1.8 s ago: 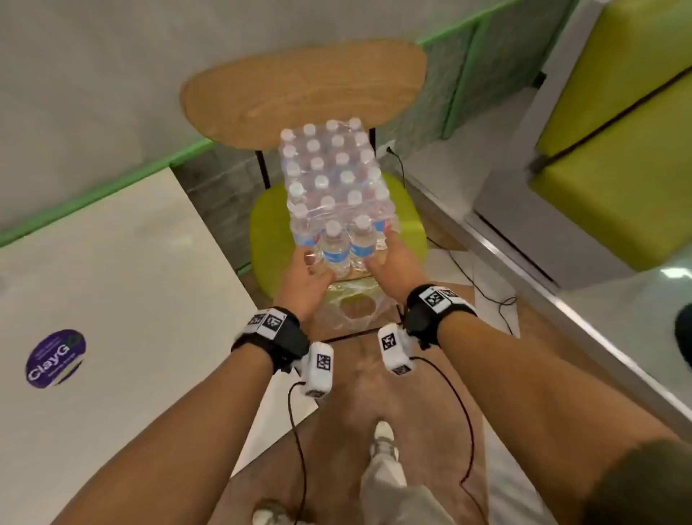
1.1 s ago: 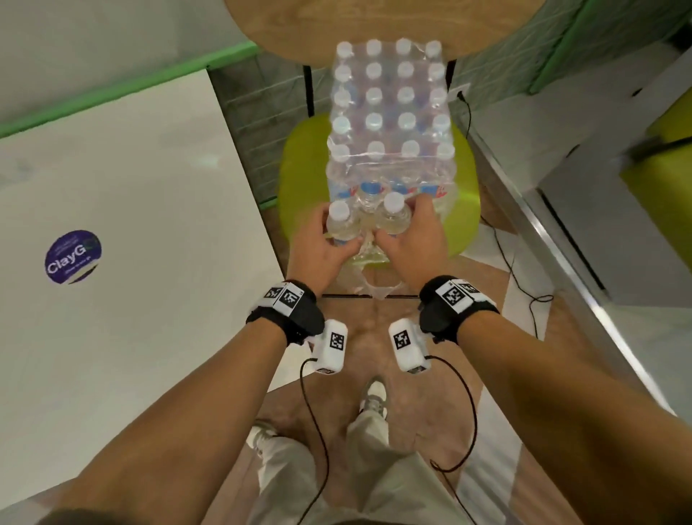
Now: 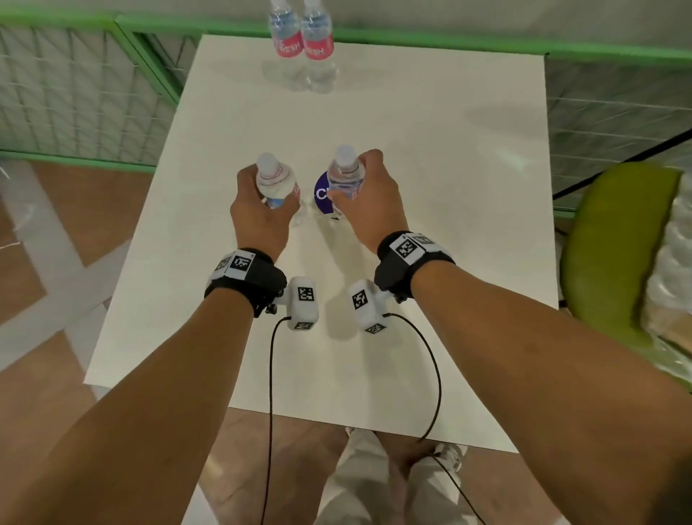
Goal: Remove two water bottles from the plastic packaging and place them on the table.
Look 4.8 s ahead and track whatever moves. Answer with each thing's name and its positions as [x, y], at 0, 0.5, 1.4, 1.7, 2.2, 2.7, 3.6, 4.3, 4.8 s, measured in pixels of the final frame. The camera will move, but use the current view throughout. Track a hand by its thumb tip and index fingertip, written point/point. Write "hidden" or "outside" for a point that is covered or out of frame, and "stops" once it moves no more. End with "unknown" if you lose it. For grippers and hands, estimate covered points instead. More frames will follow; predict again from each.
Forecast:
small water bottle: hidden hidden outside outside outside [611, 351] [239, 224] [239, 218] [239, 218]
small water bottle: hidden hidden outside outside outside outside [316, 220] [307, 222] [307, 222]
left hand: [296, 194]/[269, 174] [335, 223]/[300, 210] outside outside outside [650, 369]/[615, 333] [259, 230]/[229, 207] [443, 300]/[435, 306] outside
right hand: [331, 194]/[357, 172] [427, 223]/[434, 223] outside outside outside outside [311, 241]/[314, 202] [550, 287]/[547, 303] outside

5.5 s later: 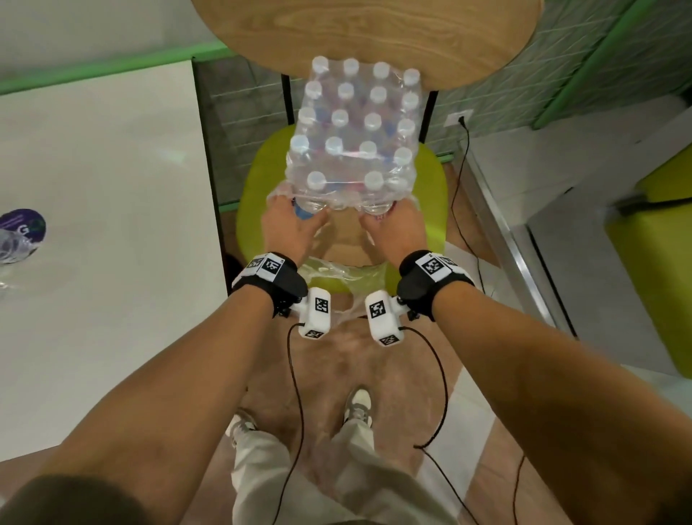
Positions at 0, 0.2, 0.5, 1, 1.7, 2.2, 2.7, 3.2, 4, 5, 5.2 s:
small water bottle: [311, 199] [307, 231] [182, 271] outside outside outside stops
small water bottle: [375, 198] [360, 230] [265, 261] [25, 291] outside stops
small water bottle: [334, 160] [334, 160] [334, 160] [334, 160] [334, 160] [334, 160] [336, 177] [335, 193] [160, 269] outside outside
small water bottle: [368, 162] [368, 162] [368, 162] [368, 162] [368, 162] [368, 162] [364, 180] [362, 175] [249, 252] outside outside
left hand: [329, 209]/[307, 201] [325, 240]/[304, 213] [199, 271]/[175, 258] outside outside [143, 274]/[149, 279] [352, 207]/[343, 188] [345, 200]/[336, 196] [166, 278]/[130, 259] outside outside
right hand: [359, 213]/[376, 214] [347, 232]/[368, 233] [248, 268]/[265, 255] outside/[26, 286] outside [149, 275]/[155, 284] [367, 218]/[370, 189] [358, 190]/[364, 193] [232, 257]/[255, 236] outside outside

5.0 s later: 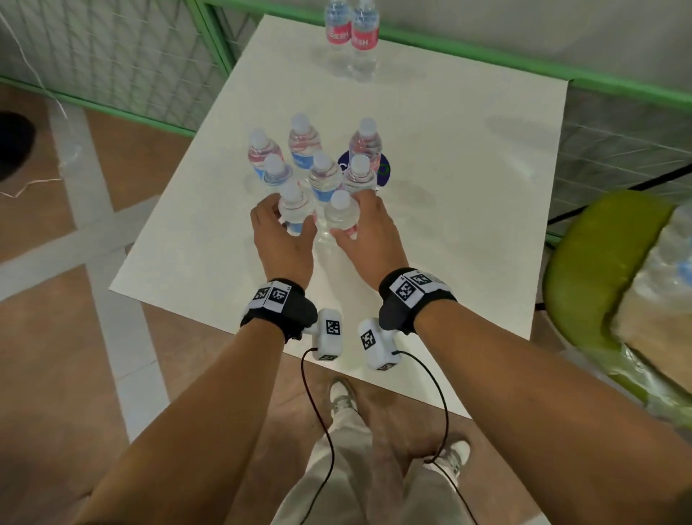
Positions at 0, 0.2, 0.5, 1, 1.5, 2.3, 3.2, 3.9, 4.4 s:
small water bottle: outside outside outside outside outside outside [277, 271] [241, 217] [246, 216]
small water bottle: outside outside outside outside outside outside [357, 266] [302, 246] [302, 246]
left hand: [312, 218]/[284, 199] [315, 223]/[282, 206] [376, 250]/[362, 256] outside outside outside [298, 277]/[266, 263] [268, 236]/[229, 221] [525, 321]/[523, 326]
right hand: [336, 230]/[352, 202] [333, 233]/[352, 199] [417, 248]/[423, 253] outside outside outside [346, 286]/[364, 263] [305, 276]/[327, 247] [549, 309]/[546, 324]

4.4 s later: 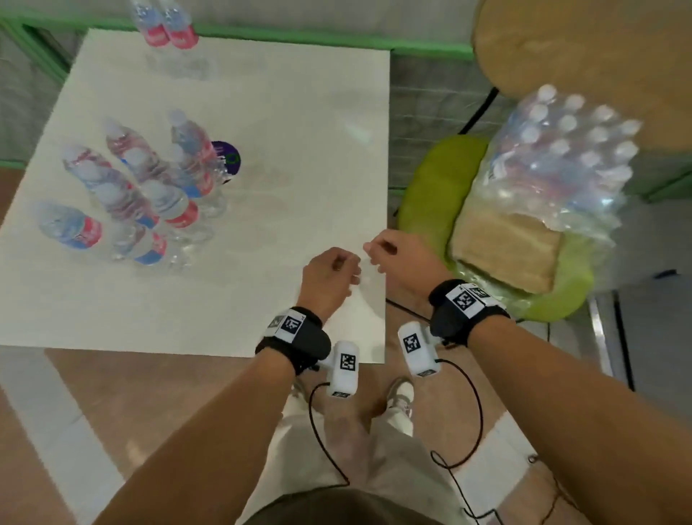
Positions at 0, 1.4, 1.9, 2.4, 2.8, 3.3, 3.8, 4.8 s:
small water bottle: [546, 168] [534, 213] [505, 224] [371, 236] [217, 238] [234, 185] [231, 172] [231, 172]
small water bottle: [574, 180] [556, 170] [534, 200] [433, 240] [290, 221] [268, 172] [268, 180] [268, 180]
left hand: [355, 260]/[357, 266] [555, 223]/[532, 221] [531, 235]/[516, 212] [395, 243]/[369, 217] [242, 238]/[211, 222] [240, 196]/[219, 171] [242, 173]/[197, 144] [522, 221]/[501, 236]
right hand: [367, 244]/[374, 258] [560, 216]/[554, 212] [534, 234]/[518, 220] [433, 240]/[447, 218] [279, 233]/[289, 204] [251, 184]/[262, 159] [276, 185]/[289, 165] [575, 252]/[555, 264]

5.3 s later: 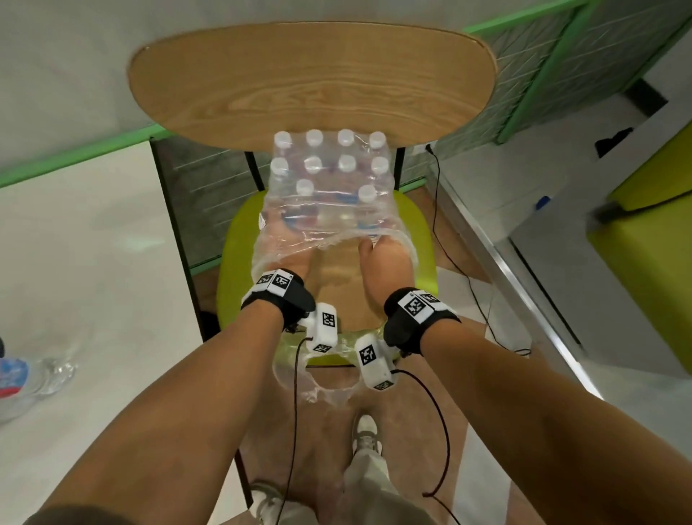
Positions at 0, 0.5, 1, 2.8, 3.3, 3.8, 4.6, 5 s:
small water bottle: [302, 211] [298, 217] [317, 271] outside stops
small water bottle: [370, 214] [343, 216] [352, 258] [2, 435] stops
small water bottle: [315, 178] [315, 178] [315, 178] [315, 178] [315, 178] [315, 187] [310, 231] [317, 272]
small water bottle: [346, 179] [346, 179] [346, 179] [346, 179] [346, 179] [346, 187] [331, 188] [340, 231]
left hand: [312, 278]/[292, 249] [307, 287]/[294, 250] [312, 293]/[308, 280] [69, 477]/[75, 478] [318, 317]/[320, 304] [323, 297]/[330, 257] [319, 285]/[305, 274] [322, 293]/[318, 317]
right hand: [369, 236]/[375, 253] [368, 255]/[358, 256] [367, 315]/[353, 291] [85, 430]/[107, 426] [335, 298]/[342, 298] [362, 244]/[356, 243] [368, 265]/[363, 245] [380, 329]/[364, 294]

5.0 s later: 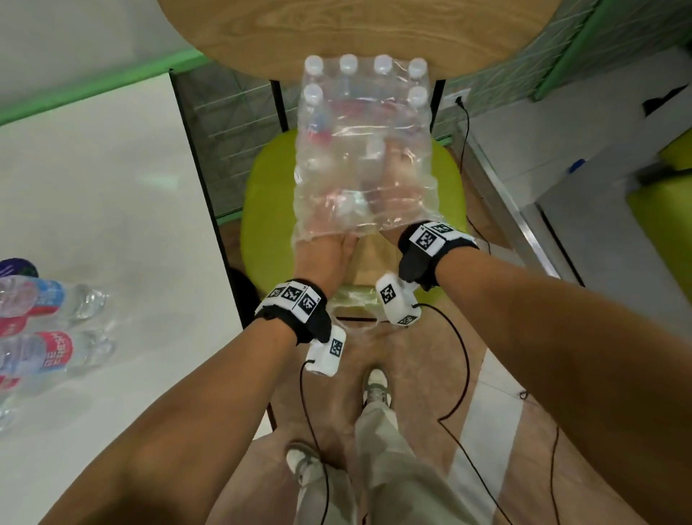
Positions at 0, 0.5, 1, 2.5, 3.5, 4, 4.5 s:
small water bottle: [346, 209] [222, 343] outside outside hidden hidden hidden
small water bottle: [373, 166] [290, 292] [75, 384] [32, 394] stops
small water bottle: [316, 118] [316, 118] hidden hidden [316, 122] [330, 125] [345, 140]
small water bottle: [414, 119] [414, 119] hidden hidden [413, 122] [405, 128] [393, 133]
left hand: [351, 230]/[345, 256] [242, 345]/[206, 320] [3, 445]/outside [144, 379]/[149, 380] [350, 233]/[350, 208] [333, 215]/[317, 177] [332, 178]/[327, 179]
right hand: [409, 269]/[393, 237] [272, 305]/[292, 272] [58, 422]/[61, 378] [167, 356]/[182, 357] [406, 255]/[375, 199] [408, 212]/[398, 181] [426, 218]/[410, 193]

